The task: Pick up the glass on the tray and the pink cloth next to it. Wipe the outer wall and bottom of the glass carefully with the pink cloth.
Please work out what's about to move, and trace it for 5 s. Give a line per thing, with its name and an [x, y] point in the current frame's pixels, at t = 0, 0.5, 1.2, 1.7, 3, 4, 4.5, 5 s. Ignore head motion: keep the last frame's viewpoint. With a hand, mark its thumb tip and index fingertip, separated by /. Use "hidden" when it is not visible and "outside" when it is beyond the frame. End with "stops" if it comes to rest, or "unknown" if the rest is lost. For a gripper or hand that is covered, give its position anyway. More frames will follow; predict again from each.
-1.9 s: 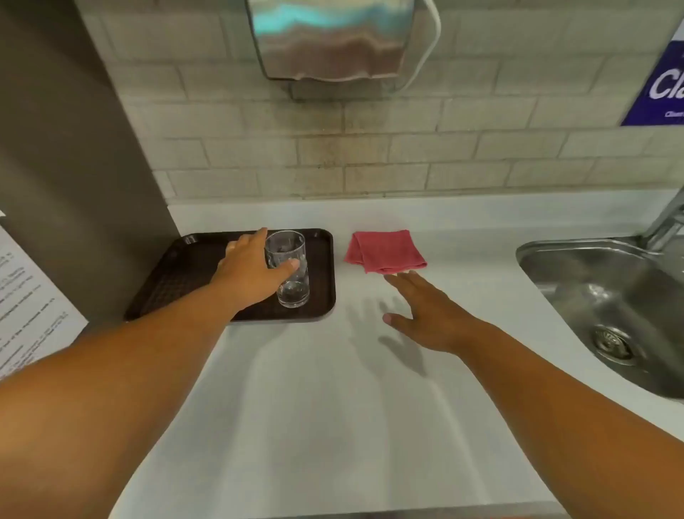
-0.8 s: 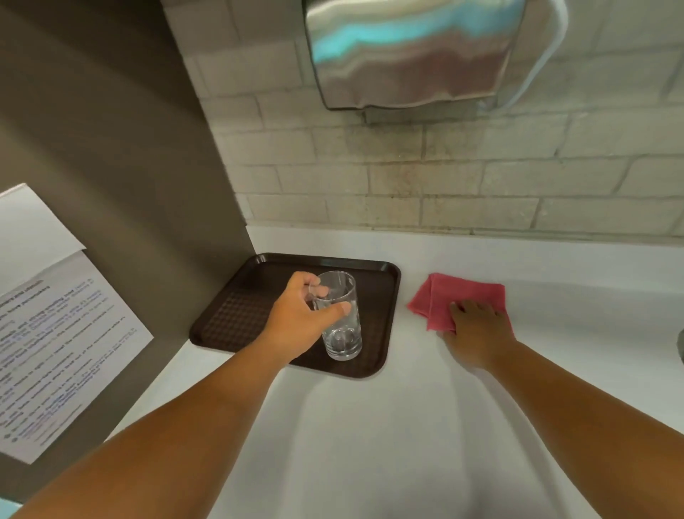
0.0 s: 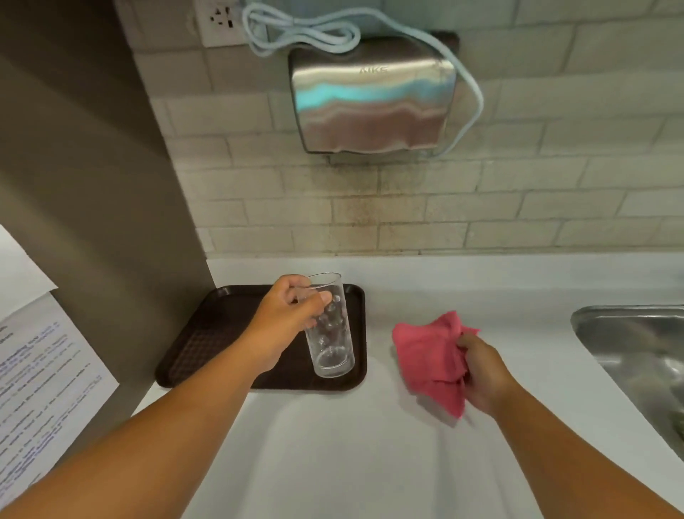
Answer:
clear drinking glass: [328, 326] [354, 315] [350, 300] [352, 299] [350, 310] [361, 324] [342, 306] [345, 314]
pink cloth: [432, 358] [431, 341] [366, 333] [369, 336] [367, 305] [377, 303] [356, 335] [357, 312]
left hand: [326, 296]/[312, 286] [351, 263]/[341, 264] [361, 247]/[347, 257] [362, 249]/[347, 261] [358, 248]/[350, 265] [366, 253]/[362, 275] [345, 245]/[348, 268] [347, 252]/[347, 275]
right hand: [452, 340]/[434, 339] [466, 338]/[436, 313] [366, 311]/[368, 272] [360, 334]/[366, 278] [355, 280]/[370, 232] [358, 280]/[378, 231] [341, 329]/[345, 276] [346, 287]/[359, 236]

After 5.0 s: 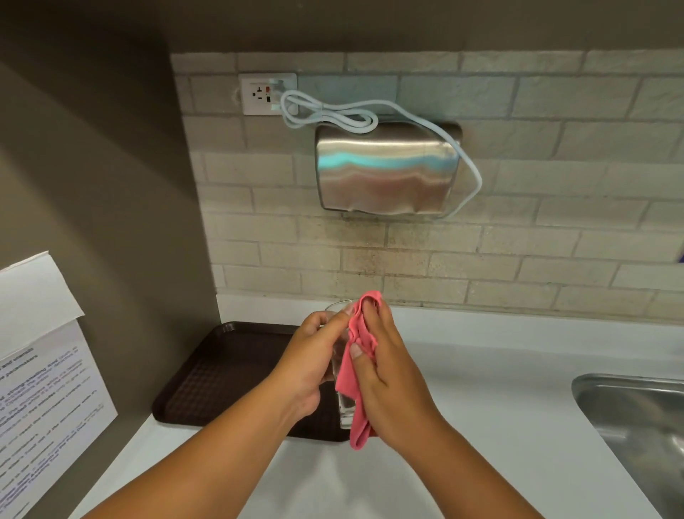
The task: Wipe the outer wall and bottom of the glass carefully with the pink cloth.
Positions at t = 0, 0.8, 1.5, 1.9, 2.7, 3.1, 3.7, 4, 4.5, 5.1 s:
clear drinking glass: [347, 364] [344, 355] [350, 389] [347, 393] [347, 393] [363, 419] [349, 415] [356, 410] [349, 398] [363, 396]
pink cloth: [359, 364] [347, 369] [371, 399] [347, 412] [346, 417] [384, 396] [356, 401] [380, 398] [366, 394] [379, 367]
left hand: [353, 305]/[352, 325] [345, 303]/[368, 317] [352, 335]/[368, 345] [349, 339]/[371, 350] [347, 342]/[368, 360] [359, 359]/[373, 374] [345, 353]/[370, 358] [349, 351]/[368, 372] [358, 336]/[384, 353] [348, 331]/[381, 359]
right hand: [350, 339]/[366, 292] [338, 377]/[336, 320] [368, 379]/[376, 335] [343, 407]/[354, 348] [341, 416]/[356, 359] [380, 364]/[370, 347] [351, 384]/[369, 333] [368, 367]/[372, 342] [363, 373]/[376, 333] [378, 345]/[373, 328]

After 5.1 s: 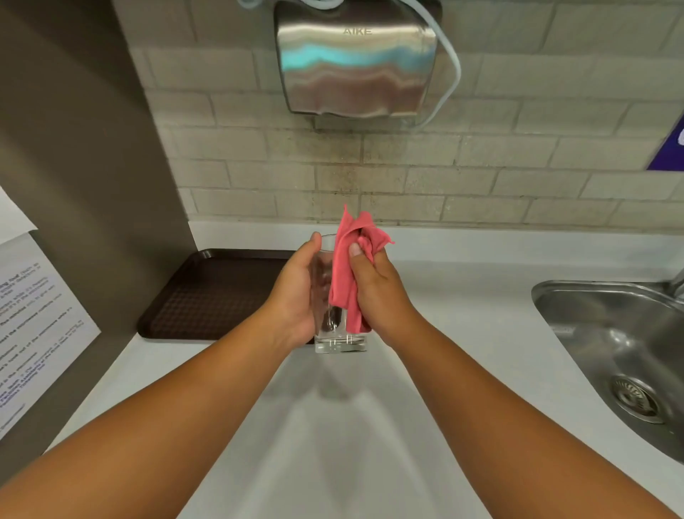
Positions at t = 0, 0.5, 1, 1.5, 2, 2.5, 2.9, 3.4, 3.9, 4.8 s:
clear drinking glass: [337, 294] [319, 302] [315, 287] [335, 314] [317, 285] [318, 292] [326, 287] [333, 294] [320, 274] [320, 279]
pink cloth: [352, 268] [324, 297] [331, 303] [338, 280] [342, 289] [323, 283] [347, 273] [348, 267] [333, 293] [342, 280]
left hand: [321, 236]/[353, 260] [307, 244]/[349, 254] [285, 238]/[325, 255] [323, 243]/[352, 251] [293, 226]/[327, 253] [315, 234]/[345, 248] [299, 226]/[337, 247] [309, 241]/[342, 262] [307, 209]/[329, 238] [295, 223]/[318, 241]
right hand: [350, 246]/[345, 232] [318, 288]/[330, 235] [322, 289]/[326, 256] [332, 257]/[342, 221] [337, 264]/[336, 247] [319, 275]/[330, 229] [348, 249]/[336, 237] [344, 239]/[347, 223] [327, 275]/[340, 242] [336, 257]/[335, 240]

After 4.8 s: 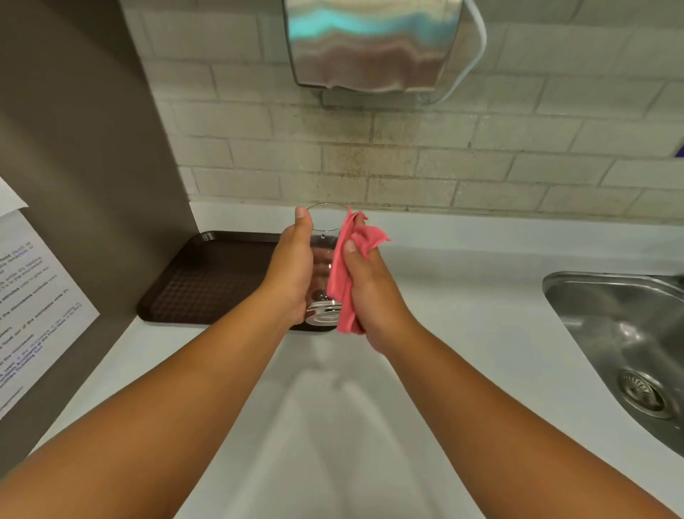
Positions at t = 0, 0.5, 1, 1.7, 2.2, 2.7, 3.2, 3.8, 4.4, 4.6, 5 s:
clear drinking glass: [326, 265] [340, 283] [326, 263] [334, 275] [347, 277] [355, 266] [355, 262] [357, 261] [341, 235] [354, 256] [350, 254]
pink cloth: [349, 268] [346, 258] [338, 284] [361, 252] [363, 272] [368, 259] [372, 249] [375, 247] [355, 236] [374, 231] [374, 245]
left hand: [300, 206]/[325, 225] [330, 224]/[360, 234] [307, 202]/[326, 226] [305, 220]/[339, 242] [323, 232]/[336, 237] [348, 250]/[348, 232] [332, 243]/[368, 242] [332, 241]/[367, 243] [330, 231]/[349, 218] [328, 244]/[351, 234] [320, 240]/[364, 262]
right hand: [344, 243]/[343, 225] [341, 230]/[359, 191] [327, 266]/[349, 221] [361, 222]/[346, 213] [353, 247]/[361, 228] [348, 229]/[382, 200] [387, 209]/[367, 211] [376, 201]/[370, 208] [326, 227]/[359, 182] [338, 203]/[369, 182] [340, 233]/[357, 221]

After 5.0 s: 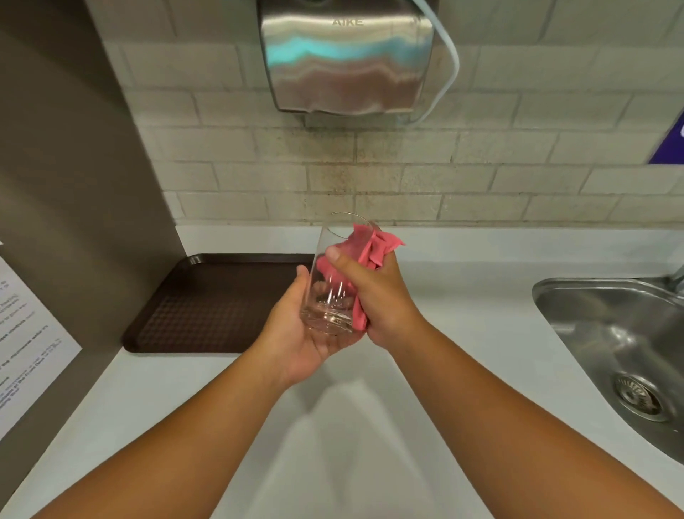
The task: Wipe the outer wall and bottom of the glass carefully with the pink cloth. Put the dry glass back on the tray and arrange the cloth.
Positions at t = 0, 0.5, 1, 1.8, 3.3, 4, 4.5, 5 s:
clear drinking glass: [338, 276] [345, 281] [349, 281] [349, 289] [347, 304] [301, 296] [328, 295] [309, 296]
pink cloth: [361, 266] [359, 258] [372, 264] [368, 266] [367, 278] [399, 308] [353, 310] [382, 296]
left hand: [307, 264]/[352, 283] [331, 273]/[348, 264] [342, 276]/[340, 270] [323, 275]/[370, 299] [360, 332]/[346, 309] [315, 322]/[297, 294] [347, 318]/[331, 298] [322, 324]/[306, 293]
right hand: [325, 256]/[343, 242] [312, 246]/[366, 209] [353, 222]/[366, 230] [371, 222]/[351, 232] [356, 243]/[371, 229] [393, 286]/[396, 266] [345, 279]/[339, 274] [393, 255]/[369, 274]

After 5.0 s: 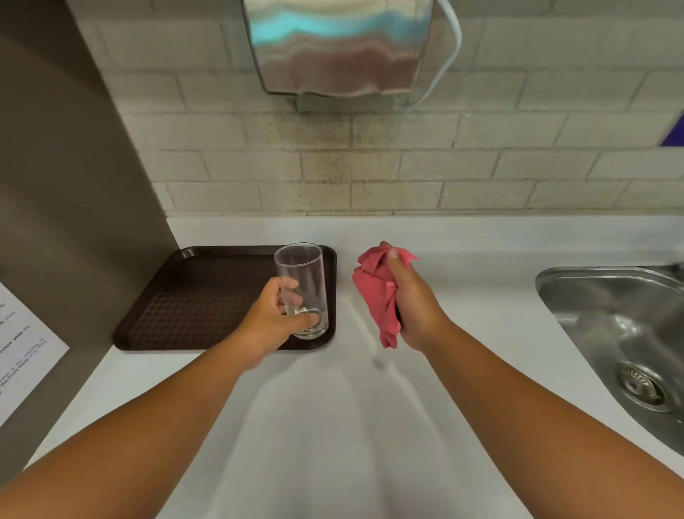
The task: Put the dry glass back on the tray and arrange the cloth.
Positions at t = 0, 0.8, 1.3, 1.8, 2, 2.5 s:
pink cloth: [379, 290] [398, 309] [363, 344] [388, 322] [407, 348] [390, 319]
left hand: [317, 319]/[300, 287] [298, 318]/[263, 272] [351, 271]/[385, 294] [362, 308]/[372, 302] [373, 311]/[379, 304] [398, 333]/[391, 321]
right hand: [390, 248]/[366, 267] [398, 282]/[392, 265] [358, 315]/[348, 260] [408, 307]/[398, 292] [424, 308]/[413, 290] [413, 333]/[403, 322]

